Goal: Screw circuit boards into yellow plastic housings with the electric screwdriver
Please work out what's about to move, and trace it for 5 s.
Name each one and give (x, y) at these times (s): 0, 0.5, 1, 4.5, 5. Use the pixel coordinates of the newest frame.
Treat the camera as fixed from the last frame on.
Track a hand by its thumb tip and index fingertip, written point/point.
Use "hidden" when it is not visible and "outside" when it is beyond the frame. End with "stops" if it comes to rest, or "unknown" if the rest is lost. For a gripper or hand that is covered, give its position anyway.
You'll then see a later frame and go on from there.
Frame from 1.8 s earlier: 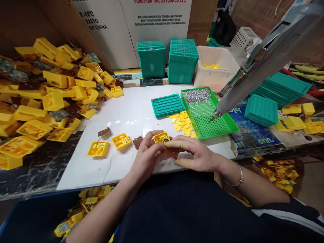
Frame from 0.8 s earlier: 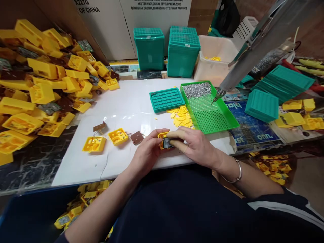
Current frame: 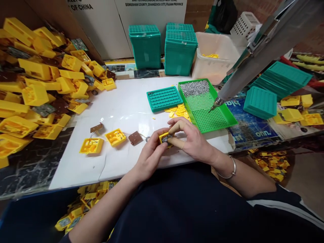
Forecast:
yellow plastic housing: (165, 138) (170, 142) (172, 141) (158, 142) (162, 144)
small brown and green circuit board: (165, 138) (169, 142) (172, 140) hidden hidden
grey electric screwdriver: (263, 53) (263, 53) (269, 34) (304, 29) (304, 29)
left hand: (167, 144)/(170, 130) (168, 142)/(173, 135) (171, 138)/(173, 133) (163, 137)/(159, 134) (156, 136)/(164, 135)
right hand: (168, 139)/(170, 135) (169, 140)/(172, 133) (258, 58)/(233, 65) (181, 109)/(175, 106) (151, 91)/(150, 94)

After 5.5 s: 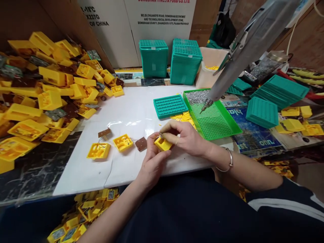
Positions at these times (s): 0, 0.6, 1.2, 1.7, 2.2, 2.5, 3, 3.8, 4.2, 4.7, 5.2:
yellow plastic housing: (164, 143) (166, 142) (170, 147) (168, 147) (168, 145) (169, 146) (171, 146) (168, 143) (175, 151) (170, 152) (166, 147)
empty teal battery tray: (170, 105) (170, 105) (167, 105) outside (261, 109) (260, 110) (275, 110) stops
left hand: (170, 150)/(162, 133) (174, 146)/(170, 134) (170, 142)/(169, 137) (169, 141)/(169, 138) (172, 139)/(169, 137) (172, 140)/(169, 137) (172, 140)/(172, 138) (177, 149)/(173, 137) (178, 152)/(179, 145) (172, 147)/(173, 143) (167, 142)/(166, 139)
right hand: (163, 134)/(161, 135) (170, 142)/(173, 140) (177, 107)/(177, 109) (320, 95)/(321, 94) (255, 107)/(258, 103) (252, 104)/(254, 100) (211, 118)/(204, 116) (173, 144)/(164, 127) (172, 148)/(169, 131) (172, 118)/(172, 117) (169, 130)/(169, 131)

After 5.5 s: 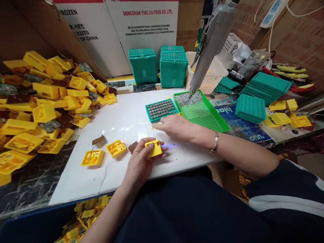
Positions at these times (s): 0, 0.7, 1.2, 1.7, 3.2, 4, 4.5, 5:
yellow plastic housing: (154, 148) (161, 151) (166, 146) (171, 150) (176, 146) (176, 144) (176, 145) (160, 159)
grey electric screwdriver: (210, 46) (210, 46) (210, 46) (210, 46) (230, 71) (227, 76) (221, 74) (226, 76)
small yellow battery cover: hidden (170, 147) (167, 145) (171, 150) (176, 144) (175, 141) (175, 141) hidden
left hand: (155, 142)/(155, 140) (164, 146)/(166, 143) (172, 149)/(170, 139) (173, 153)/(176, 148) (181, 142)/(180, 141) (178, 140)/(179, 137) (182, 141)/(179, 138) (103, 189)/(107, 179)
right hand: (164, 128)/(157, 129) (173, 150)/(169, 149) (171, 146)/(169, 142) (172, 150)/(170, 145) (208, 83)/(209, 86) (190, 113)/(177, 116) (188, 114)/(180, 111) (178, 134)/(169, 129)

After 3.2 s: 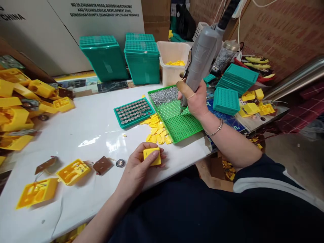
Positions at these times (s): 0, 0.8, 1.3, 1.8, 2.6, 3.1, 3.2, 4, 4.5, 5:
yellow plastic housing: (152, 157) (152, 154) (152, 155) (133, 177) (85, 233) hidden hidden hidden hidden hidden
yellow plastic housing: (74, 172) (74, 172) (74, 172) (74, 172) (110, 163) (123, 188) (131, 183) (136, 167) (130, 168) (132, 165)
small brown and green circuit board: (103, 165) (103, 165) (103, 165) (103, 165) (124, 155) (138, 166) (136, 161) (144, 153) stops
grey electric screwdriver: (200, 64) (186, 73) (177, 71) (185, 72) stops
left hand: (157, 151)/(157, 148) (154, 149)/(155, 145) (158, 149)/(156, 146) (49, 242)/(56, 225) (117, 167)/(119, 158) (131, 197)/(135, 177) (141, 192)/(136, 174) (148, 171)/(143, 157) (141, 169)/(138, 156) (141, 166)/(139, 155)
right hand: (177, 80)/(182, 83) (144, 128)/(141, 125) (142, 130)/(143, 120) (143, 150)/(131, 147) (140, 153)/(137, 147) (154, 162)/(154, 161) (151, 163)/(151, 162) (147, 169)/(144, 172) (152, 153)/(142, 153) (152, 158)/(140, 154)

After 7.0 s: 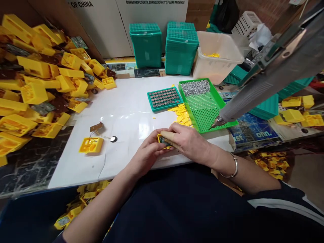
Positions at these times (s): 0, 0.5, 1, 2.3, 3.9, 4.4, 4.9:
yellow plastic housing: (164, 141) (166, 142) (180, 140) (180, 140) (182, 139) (181, 139) (165, 137)
small brown and green circuit board: (165, 140) (166, 142) (180, 140) (180, 140) (182, 139) (181, 139) (164, 134)
grey electric screwdriver: (273, 73) (273, 73) hidden (265, 46) (270, 58) hidden hidden
left hand: (166, 143)/(169, 132) (166, 142)/(170, 132) (179, 140)/(183, 133) (181, 139)/(184, 131) (182, 139)/(185, 131) (181, 140)/(184, 132) (173, 134)/(169, 128)
right hand: (166, 139)/(163, 138) (184, 127)/(177, 117) unknown

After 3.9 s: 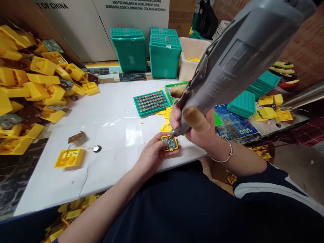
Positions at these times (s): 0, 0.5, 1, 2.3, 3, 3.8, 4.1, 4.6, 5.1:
yellow plastic housing: (170, 143) (169, 143) (153, 142) (145, 144) (150, 147) (145, 142) (145, 141) (147, 145) (145, 146)
small brown and green circuit board: (170, 143) (169, 143) (152, 140) hidden hidden hidden hidden hidden hidden
grey electric screwdriver: (233, 66) hidden hidden (223, 40) stops
left hand: (170, 143)/(173, 135) (169, 144)/(172, 135) (160, 139)/(156, 133) (153, 148)/(149, 134) (149, 142)/(151, 136) (153, 146)/(144, 129) (154, 146)/(145, 129) (146, 143)/(148, 136) (145, 142)/(147, 138)

